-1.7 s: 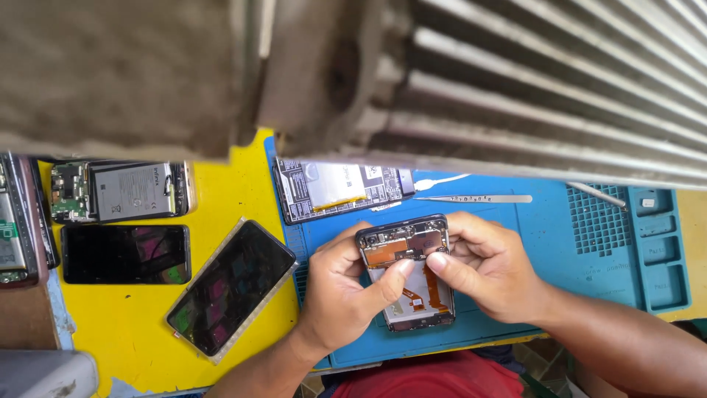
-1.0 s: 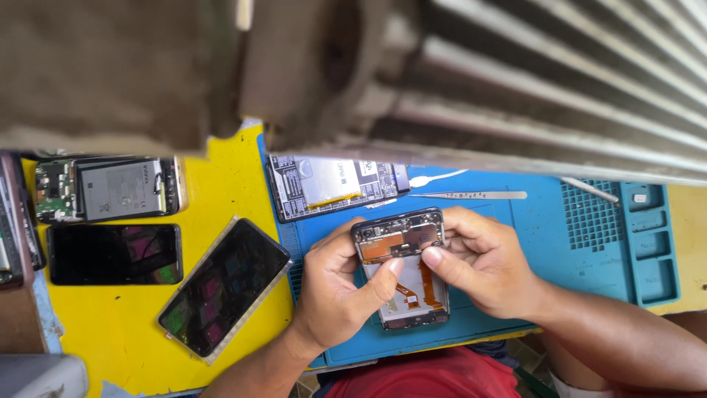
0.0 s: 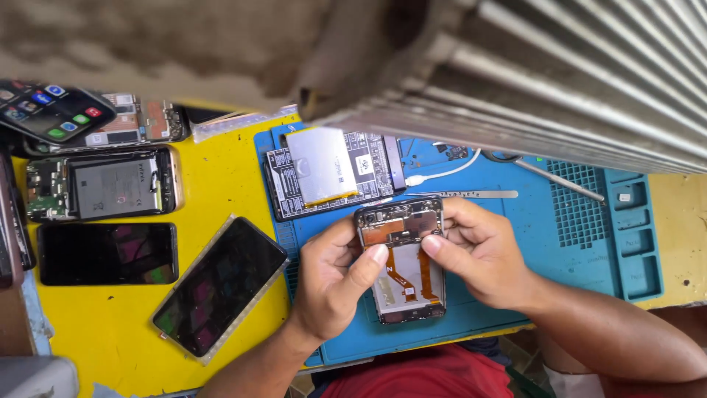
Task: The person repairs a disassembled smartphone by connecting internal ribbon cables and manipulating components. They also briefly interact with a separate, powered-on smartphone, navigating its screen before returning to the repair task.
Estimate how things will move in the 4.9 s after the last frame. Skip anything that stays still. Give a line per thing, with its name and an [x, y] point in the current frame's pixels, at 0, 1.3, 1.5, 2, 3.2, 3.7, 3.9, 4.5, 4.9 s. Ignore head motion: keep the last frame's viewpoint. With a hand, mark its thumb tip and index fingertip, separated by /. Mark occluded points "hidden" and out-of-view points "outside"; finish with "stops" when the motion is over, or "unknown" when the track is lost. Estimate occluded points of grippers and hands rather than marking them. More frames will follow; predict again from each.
opened smartphone with orange ribbon cables: [402, 261] [397, 264] [398, 268] [402, 265] [244, 202] [415, 267] [399, 305] [386, 240] [305, 209]
ribbed metal work lamp: [519, 88] [519, 88] [519, 88] [519, 88] [519, 88] [519, 88] [519, 88] [519, 88] [561, 14]
left hand: [383, 249]/[401, 226] [397, 245]/[395, 231] [398, 247]/[393, 235] [378, 241]/[377, 254] [163, 192]/[198, 156] [388, 273]/[368, 277] [261, 210]/[286, 214] [370, 229]/[381, 222] [276, 196]/[289, 190]
right hand: [428, 242]/[417, 221] [438, 233]/[409, 225] [436, 233]/[408, 227] [439, 231]/[412, 221] [460, 191]/[442, 175] [442, 234]/[425, 224] [393, 300]/[409, 306] [440, 210]/[432, 187] outside

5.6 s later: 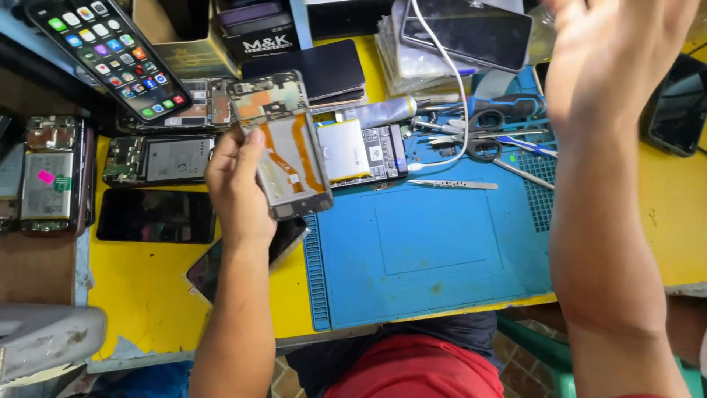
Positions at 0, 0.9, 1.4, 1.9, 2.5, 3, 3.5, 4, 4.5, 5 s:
opened smartphone with orange ribbon cables: [284, 146] [393, 293] [384, 267] [317, 200] [286, 160] [229, 171] [208, 153] [338, 173] [411, 204] [402, 206]
left hand: [264, 130]/[269, 125] [393, 274]/[405, 278] [381, 248]/[392, 258] [301, 160]/[316, 168] [258, 126]/[283, 156] [197, 142]/[223, 122] [167, 135]/[200, 142] [308, 149]/[321, 152] [377, 185]/[391, 191] [397, 187]/[404, 180]
right hand: [537, 40]/[531, 39] [399, 222]/[432, 227] [405, 205]/[438, 216] [408, 199]/[444, 211] [412, 194]/[439, 211] [412, 191]/[440, 216] [435, 168]/[436, 195] [441, 161]/[431, 173] [433, 169]/[423, 182] [421, 175]/[407, 188]

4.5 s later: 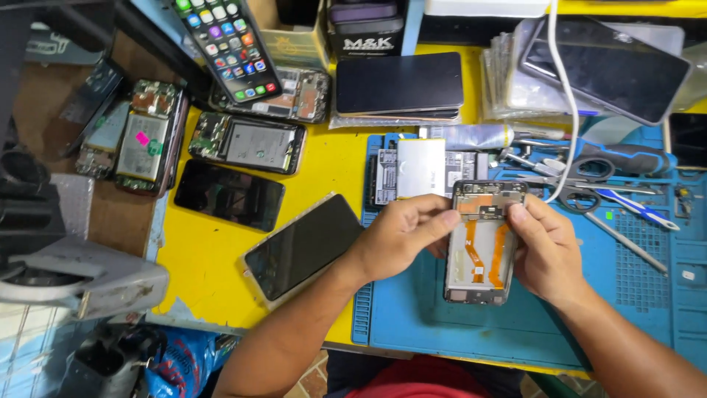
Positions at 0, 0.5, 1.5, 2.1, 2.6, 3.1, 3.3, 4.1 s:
opened smartphone with orange ribbon cables: [483, 243] [476, 247] [464, 255] [467, 253] [466, 261] stops
left hand: [455, 220]/[466, 227] [478, 229]/[486, 222] [457, 230]/[465, 232] [464, 237]/[475, 234] [445, 223]/[461, 227] [445, 221]/[451, 231] [444, 220]/[449, 232] [449, 223]/[466, 217]
right hand: [515, 210]/[498, 219] [503, 217]/[483, 226] [496, 235]/[466, 217] [492, 237]/[468, 225] [488, 241]/[464, 231] [487, 243]/[467, 236] [487, 242]/[465, 233] [492, 239]/[468, 230]

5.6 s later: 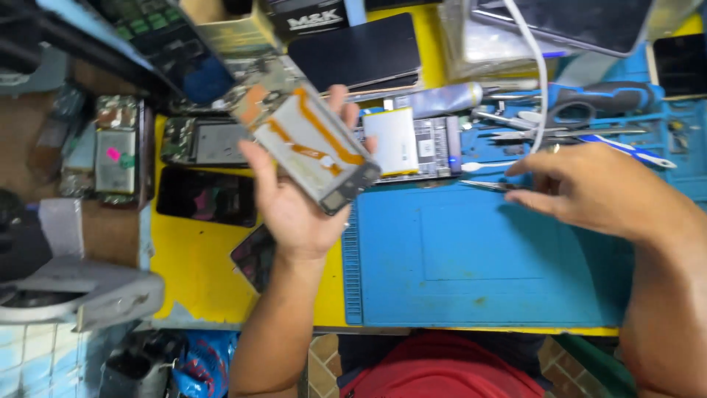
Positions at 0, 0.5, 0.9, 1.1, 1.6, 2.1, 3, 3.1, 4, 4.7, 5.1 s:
opened smartphone with orange ribbon cables: [306, 135] [350, 159] [377, 171] [376, 168] [362, 156] [389, 168] [415, 185] stops
perforated metal tweezers: [510, 188] [515, 203] [453, 231] [463, 213] [452, 229] [539, 192] stops
slim silver pen-shaped tool: [621, 190] [621, 190] [621, 190] [621, 190] [621, 190] [581, 192] [480, 196] stops
left hand: [243, 147]/[307, 89] [295, 165]/[381, 125] [330, 175]/[410, 141] [329, 168]/[407, 142] [318, 147]/[379, 118] [343, 154]/[413, 138] [377, 166]/[446, 163] [379, 168]/[445, 160] [383, 173]/[445, 166] [385, 174]/[447, 167] [384, 173]/[443, 163]
right hand: [514, 205]/[513, 180] [508, 218]/[505, 205] [447, 239]/[437, 219] [463, 217]/[457, 199] [451, 234]/[460, 227] [588, 181]/[589, 167] [436, 225]/[418, 208] [435, 234]/[421, 213] [429, 232]/[420, 216] [429, 229]/[420, 215] [426, 226]/[421, 212]

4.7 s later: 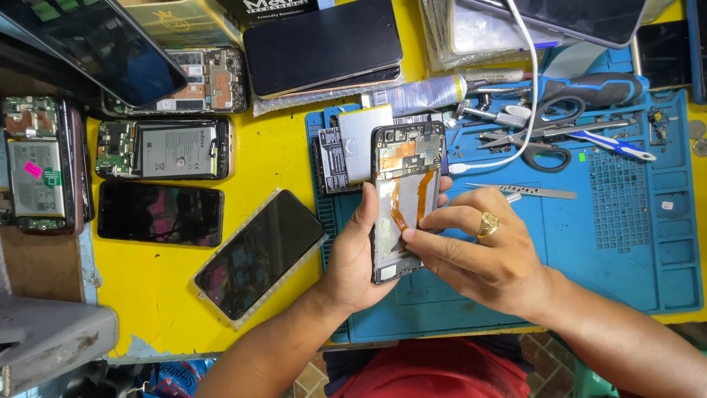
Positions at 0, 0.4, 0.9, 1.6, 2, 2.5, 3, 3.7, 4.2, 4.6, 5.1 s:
opened smartphone with orange ribbon cables: [404, 202] [402, 201] [399, 198] [392, 198] [392, 196] [385, 194] [386, 193] [407, 197] [417, 198] [422, 204] [394, 193]
slim silver pen-shaped tool: [475, 216] [473, 216] [468, 219] [467, 222] [465, 220] [465, 221] [469, 220] [460, 255] [450, 246] [463, 246] [513, 245]
left hand: [366, 188]/[433, 174] [364, 187]/[428, 170] [359, 187]/[427, 169] [351, 185]/[419, 163] [352, 186]/[419, 163] [346, 189]/[412, 160] [345, 190]/[413, 160] [378, 191]/[424, 169] [398, 194]/[429, 167] [400, 202]/[436, 172] [352, 180]/[426, 158]
right hand: [418, 247]/[408, 234] [414, 244]/[409, 231] [413, 250]/[406, 236] [410, 251]/[403, 237] [409, 245]/[402, 230] [405, 249]/[400, 235] [407, 248]/[401, 233] [410, 254]/[399, 244] [405, 257]/[412, 242] [424, 244]/[429, 241] [476, 213]/[458, 198]

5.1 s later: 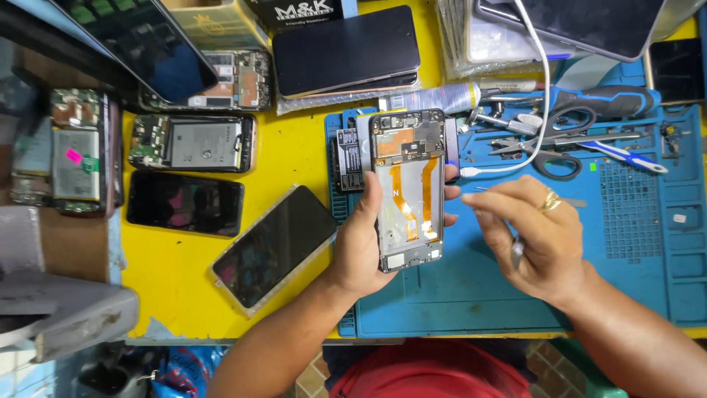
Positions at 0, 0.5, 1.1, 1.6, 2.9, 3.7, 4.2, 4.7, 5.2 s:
opened smartphone with orange ribbon cables: [408, 190] [404, 190] [388, 182] [409, 189] [443, 207] [412, 186] [397, 182] [429, 199] [435, 201]
slim silver pen-shaped tool: [519, 243] [512, 255] [530, 237] [517, 230] [536, 256] [527, 238] [563, 168] [494, 251] [486, 250]
left hand: [369, 176]/[439, 159] [364, 183]/[433, 158] [346, 174]/[416, 144] [379, 178]/[432, 158] [431, 206]/[460, 180] [381, 177]/[436, 161] [366, 174]/[421, 149] [404, 187]/[449, 173] [414, 191]/[451, 179]
right hand: [485, 213]/[468, 198] [470, 225]/[461, 215] [500, 205]/[490, 226] [462, 210]/[470, 201] [474, 230]/[484, 224] [500, 214]/[500, 224] [532, 135]/[521, 167] [431, 255]/[427, 231] [446, 247]/[420, 233]

